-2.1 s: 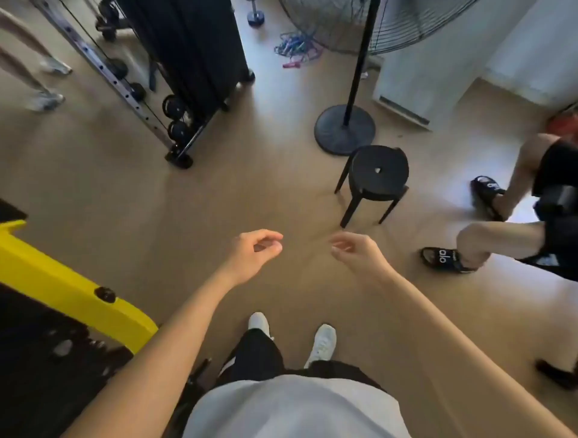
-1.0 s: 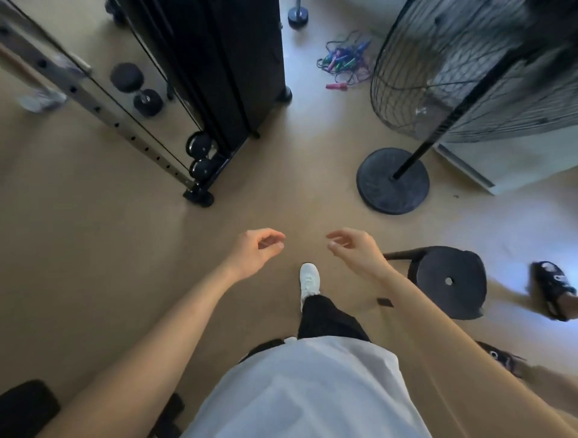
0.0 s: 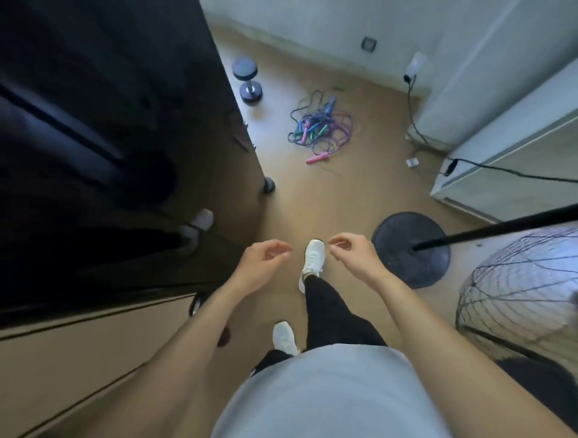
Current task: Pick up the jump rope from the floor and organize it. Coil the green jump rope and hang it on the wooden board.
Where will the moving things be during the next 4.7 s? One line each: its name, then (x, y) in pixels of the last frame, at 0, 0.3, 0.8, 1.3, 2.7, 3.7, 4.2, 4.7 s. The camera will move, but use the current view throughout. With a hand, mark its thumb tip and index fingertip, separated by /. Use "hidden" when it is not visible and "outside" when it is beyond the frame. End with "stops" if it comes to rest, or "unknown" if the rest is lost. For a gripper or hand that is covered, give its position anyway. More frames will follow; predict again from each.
jump rope with green handles and blue cord: (318, 133) (318, 133) (318, 133) (318, 133) (318, 133) (315, 131) (319, 111) (334, 90)
left hand: (288, 254)/(292, 251) (308, 159)/(310, 160) (336, 53)/(339, 56) (347, 4)/(349, 9) (305, 107)/(308, 110) (318, 102)/(325, 105) (310, 105)/(312, 105) (332, 67)/(328, 67)
right hand: (333, 248)/(328, 244) (352, 163)/(347, 161) (374, 71)/(372, 71) (384, 17)/(383, 12) (298, 123)/(300, 124) (307, 120)/(306, 122) (323, 99)/(322, 98) (334, 75)/(332, 73)

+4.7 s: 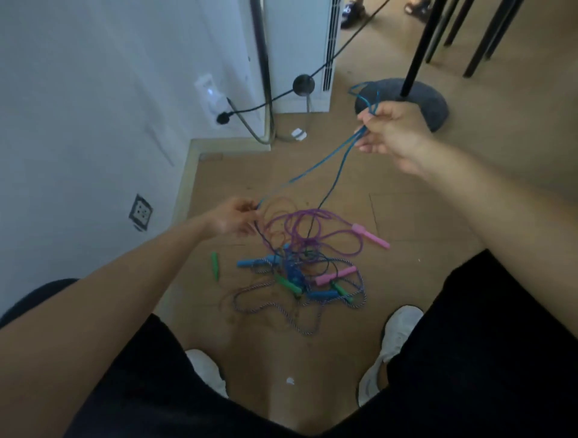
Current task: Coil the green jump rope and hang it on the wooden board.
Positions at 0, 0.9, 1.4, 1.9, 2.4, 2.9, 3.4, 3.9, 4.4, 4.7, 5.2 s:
jump rope with green handles and blue cord: (330, 172) (289, 165) (269, 158) (301, 206) (305, 201) (332, 186) (300, 205) (311, 208) (312, 201) (311, 198) (315, 194)
left hand: (258, 213)/(260, 220) (284, 169)/(290, 184) (254, 118)/(271, 118) (191, 135)/(201, 137) (292, 193)/(298, 186) (291, 207)/(299, 214) (226, 123)/(234, 123) (238, 165)/(234, 174) (257, 174)/(258, 169) (208, 151)/(202, 153) (266, 184)/(270, 161)
right hand: (364, 116)/(360, 121) (310, 66)/(303, 74) (261, 170)/(255, 182) (290, 201)/(286, 207) (291, 172)/(284, 170) (326, 147)/(319, 148) (283, 191)/(274, 195) (289, 193)/(278, 194) (294, 194)/(282, 194) (294, 186)/(281, 190) (295, 180)/(284, 181)

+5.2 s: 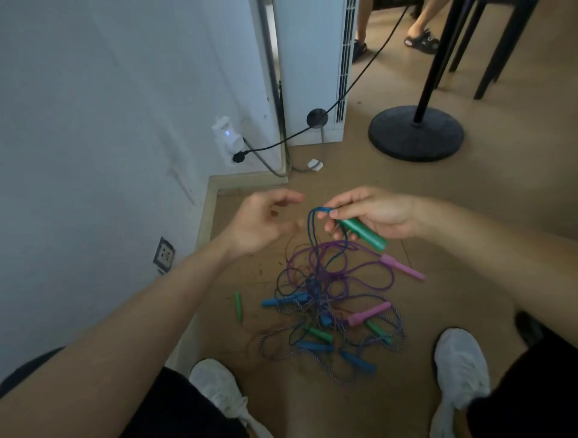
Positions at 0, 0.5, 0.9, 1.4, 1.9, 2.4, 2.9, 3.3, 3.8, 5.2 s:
jump rope with green handles and blue cord: (350, 230) (358, 232) (359, 229) (352, 222) (366, 230) (354, 227) (352, 228) (335, 213) (355, 167) (320, 224)
left hand: (301, 224)/(303, 200) (274, 181)/(270, 189) (240, 198)/(238, 194) (299, 198)/(301, 197) (219, 190)/(219, 191) (301, 200)/(306, 200) (306, 205)/(320, 207) (294, 200)/(298, 205) (285, 194)/(283, 199) (312, 208)/(309, 211)
right hand: (332, 218)/(318, 220) (341, 220)/(330, 232) (341, 219)/(332, 224) (332, 207)/(321, 217) (344, 216)/(335, 222) (330, 206)/(317, 218) (327, 223)/(314, 222) (331, 227)/(323, 230) (344, 161)/(330, 163) (320, 243)/(318, 237)

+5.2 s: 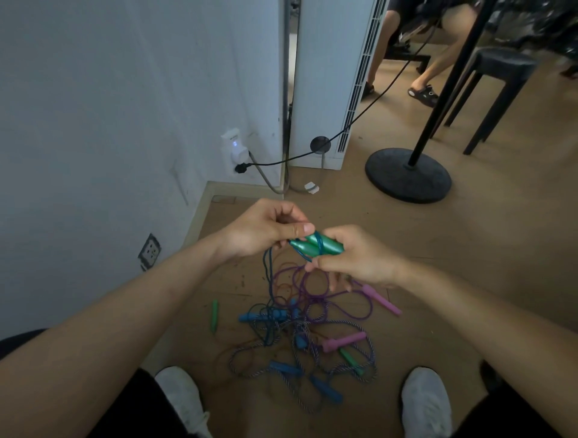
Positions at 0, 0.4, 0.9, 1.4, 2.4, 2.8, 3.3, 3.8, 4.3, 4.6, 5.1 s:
jump rope with green handles and blue cord: (316, 246) (317, 243) (330, 230) (339, 199) (318, 245) (319, 235) (312, 236) (281, 193) (292, 255) (321, 290) (324, 284)
left hand: (311, 229)/(308, 231) (302, 226)/(302, 229) (291, 219)/(293, 220) (307, 235)/(302, 236) (311, 225)/(308, 221) (317, 257)/(329, 213) (317, 252)/(323, 215) (287, 209)/(280, 175) (284, 269)/(291, 246) (311, 306)/(324, 273) (317, 304)/(335, 266)
right hand: (314, 264)/(312, 257) (316, 256)/(314, 233) (341, 238)/(329, 220) (347, 210)/(335, 180) (329, 253)/(317, 219) (326, 244)/(312, 221) (319, 238)/(306, 219) (310, 275)/(310, 272) (327, 248)/(327, 253) (349, 235)/(348, 232) (354, 236)/(354, 229)

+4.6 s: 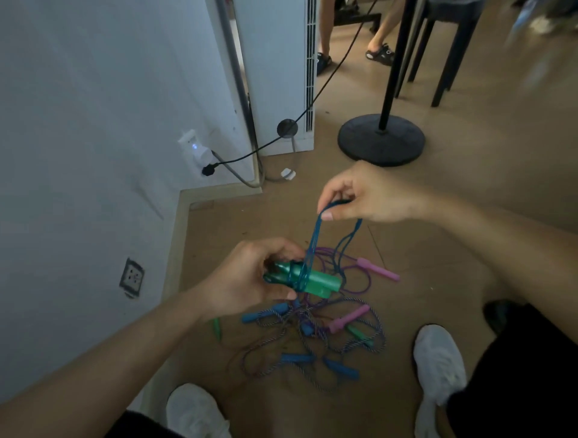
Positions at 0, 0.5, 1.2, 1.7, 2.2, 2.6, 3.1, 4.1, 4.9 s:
jump rope with green handles and blue cord: (303, 278) (305, 272) (219, 190) (217, 205) (282, 267) (309, 259) (228, 189) (248, 225) (270, 220)
left hand: (297, 296)/(303, 260) (299, 294)/(310, 251) (223, 197)/(213, 188) (224, 215)/(211, 193) (268, 275)/(284, 253) (299, 276)/(296, 247) (235, 204)/(217, 198) (242, 234)/(251, 210) (257, 244)/(261, 216)
right hand: (320, 215)/(318, 213) (325, 215)/(325, 208) (309, 241)/(305, 237) (303, 239)/(300, 241) (316, 195)/(314, 192) (326, 187)/(327, 184) (308, 214)/(307, 213) (306, 214)/(306, 213) (327, 195)/(325, 189)

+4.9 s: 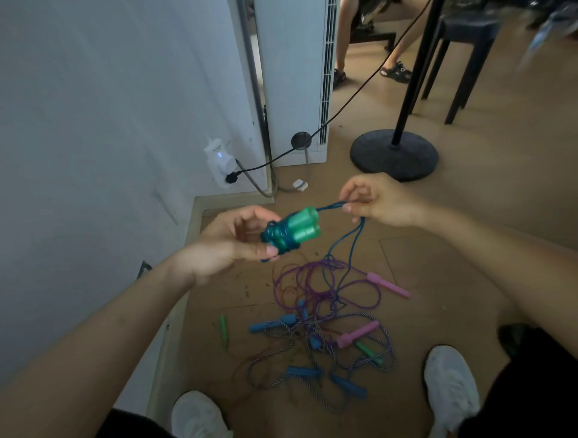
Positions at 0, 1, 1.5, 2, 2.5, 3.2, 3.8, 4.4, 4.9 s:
jump rope with green handles and blue cord: (289, 232) (264, 221) (307, 279) (275, 193) (250, 201) (303, 271) (263, 208) (219, 211) (252, 245)
left hand: (277, 255)/(281, 228) (260, 231)/(265, 206) (286, 288)/(302, 262) (268, 212)/(267, 196) (258, 212)/(240, 199) (289, 283)/(312, 241) (262, 219)/(257, 201) (224, 213)/(215, 208) (251, 253)/(249, 231)
right hand: (345, 210)/(343, 204) (313, 248)/(310, 245) (336, 218)/(333, 208) (332, 227)/(332, 216) (314, 267)/(300, 256) (331, 232)/(331, 227) (332, 247)/(324, 232) (334, 249)/(323, 238) (332, 208)/(332, 197)

